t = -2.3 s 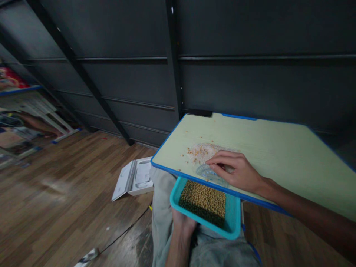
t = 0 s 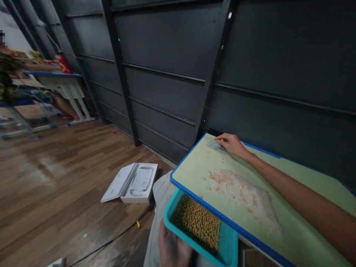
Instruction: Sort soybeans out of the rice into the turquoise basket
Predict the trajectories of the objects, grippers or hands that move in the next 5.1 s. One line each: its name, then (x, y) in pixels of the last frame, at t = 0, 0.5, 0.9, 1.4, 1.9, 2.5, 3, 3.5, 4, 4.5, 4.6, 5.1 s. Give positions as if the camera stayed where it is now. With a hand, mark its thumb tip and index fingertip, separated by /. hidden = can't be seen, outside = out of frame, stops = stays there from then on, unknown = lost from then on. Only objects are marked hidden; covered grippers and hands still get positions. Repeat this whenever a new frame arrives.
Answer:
turquoise plastic basket: (200, 226) (200, 227) (202, 226) (202, 226) (202, 226) (208, 231) (207, 228) (206, 229) (202, 226) stops
clear plastic protractor: (216, 145) (203, 158) (197, 175) (196, 181) (198, 186) (201, 192) (210, 196) (212, 159) (226, 169) (225, 176) stops
left hand: (172, 213)/(180, 205) (171, 212)/(179, 204) (172, 211)/(182, 202) (172, 211)/(181, 202) (173, 211)/(182, 200) (179, 211)/(187, 200) (181, 211)/(188, 198) (179, 211)/(187, 203) (178, 210)/(186, 201) stops
right hand: (217, 141)/(215, 140) (202, 152)/(199, 153) (196, 168)/(192, 170) (195, 175)/(189, 177) (198, 181)/(191, 182) (204, 185)/(196, 184) (211, 186)/(204, 185) (215, 152)/(209, 150) (230, 162)/(225, 160) (227, 168)/(223, 166) (228, 168)/(224, 167) (229, 168)/(227, 167)

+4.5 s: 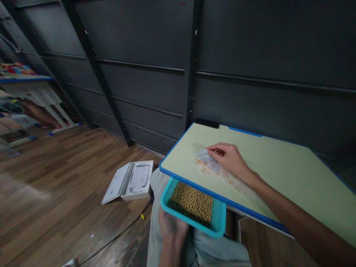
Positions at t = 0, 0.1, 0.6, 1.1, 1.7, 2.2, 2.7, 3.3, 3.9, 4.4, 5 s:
clear plastic protractor: (209, 159) (209, 158) (212, 158) (211, 158) (215, 154) (211, 159) (206, 159) (192, 144) (180, 159) (177, 169) (176, 157)
right hand: (210, 151)/(207, 151) (211, 151)/(208, 151) (213, 152)/(212, 151) (213, 153)/(212, 153) (216, 147)/(214, 147) (210, 150)/(207, 150) (208, 153)/(202, 152) (193, 141)/(189, 141) (182, 154)/(178, 157) (179, 163)/(173, 166) (175, 152)/(170, 153)

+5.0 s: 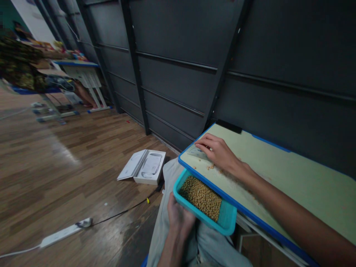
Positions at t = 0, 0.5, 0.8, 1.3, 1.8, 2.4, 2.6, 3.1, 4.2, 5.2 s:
clear plastic protractor: (197, 151) (195, 160) (197, 163) (206, 163) (213, 170) (220, 161) (218, 162) (214, 166) (216, 164) (223, 158)
right hand: (198, 146)/(193, 147) (195, 156)/(189, 157) (198, 157)/(192, 160) (210, 158)/(204, 158) (216, 162)/(211, 164) (223, 155)/(218, 156) (222, 156)/(216, 156) (216, 159)/(211, 159) (218, 159)/(212, 156) (226, 152)/(221, 151)

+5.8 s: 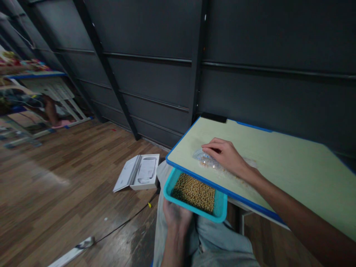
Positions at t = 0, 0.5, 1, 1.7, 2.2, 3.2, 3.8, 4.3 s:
clear plastic protractor: (204, 157) (202, 159) (202, 159) (215, 146) (216, 144) (204, 153) (201, 159) (199, 160)
right hand: (205, 149)/(200, 149) (203, 152)/(198, 152) (204, 151)/(198, 151) (216, 137)/(213, 136) (216, 138)/(214, 135) (206, 148)/(202, 146) (202, 152)/(197, 151) (201, 154)/(195, 153)

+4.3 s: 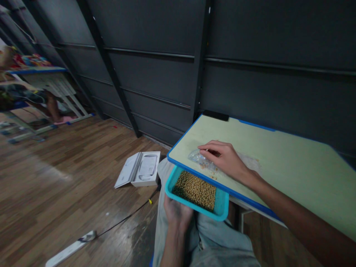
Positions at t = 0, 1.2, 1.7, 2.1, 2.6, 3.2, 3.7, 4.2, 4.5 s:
clear plastic protractor: (201, 158) (202, 155) (201, 159) (202, 157) (206, 152) (201, 157) (198, 165) (200, 166) (204, 151)
right hand: (203, 152)/(197, 151) (205, 150)/(199, 149) (203, 153)/(197, 152) (204, 152)/(200, 151) (208, 146)/(204, 145) (204, 152)/(198, 151) (200, 158)/(194, 158) (203, 159)/(198, 159) (208, 146)/(203, 145)

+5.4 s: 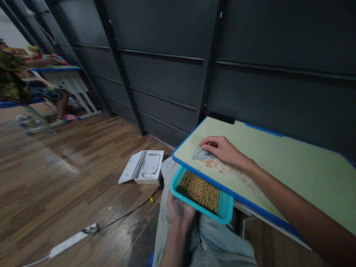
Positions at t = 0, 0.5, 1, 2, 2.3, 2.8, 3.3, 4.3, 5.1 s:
clear plastic protractor: (202, 154) (202, 157) (203, 157) (197, 162) (199, 161) (207, 153) (208, 153) (208, 151) (202, 156)
right hand: (202, 147)/(199, 148) (205, 149)/(199, 150) (205, 151)/(200, 150) (199, 156)/(192, 155) (200, 155)/(194, 154) (211, 148)/(206, 147) (212, 146)/(206, 145) (211, 146)/(206, 145) (206, 150)/(200, 149)

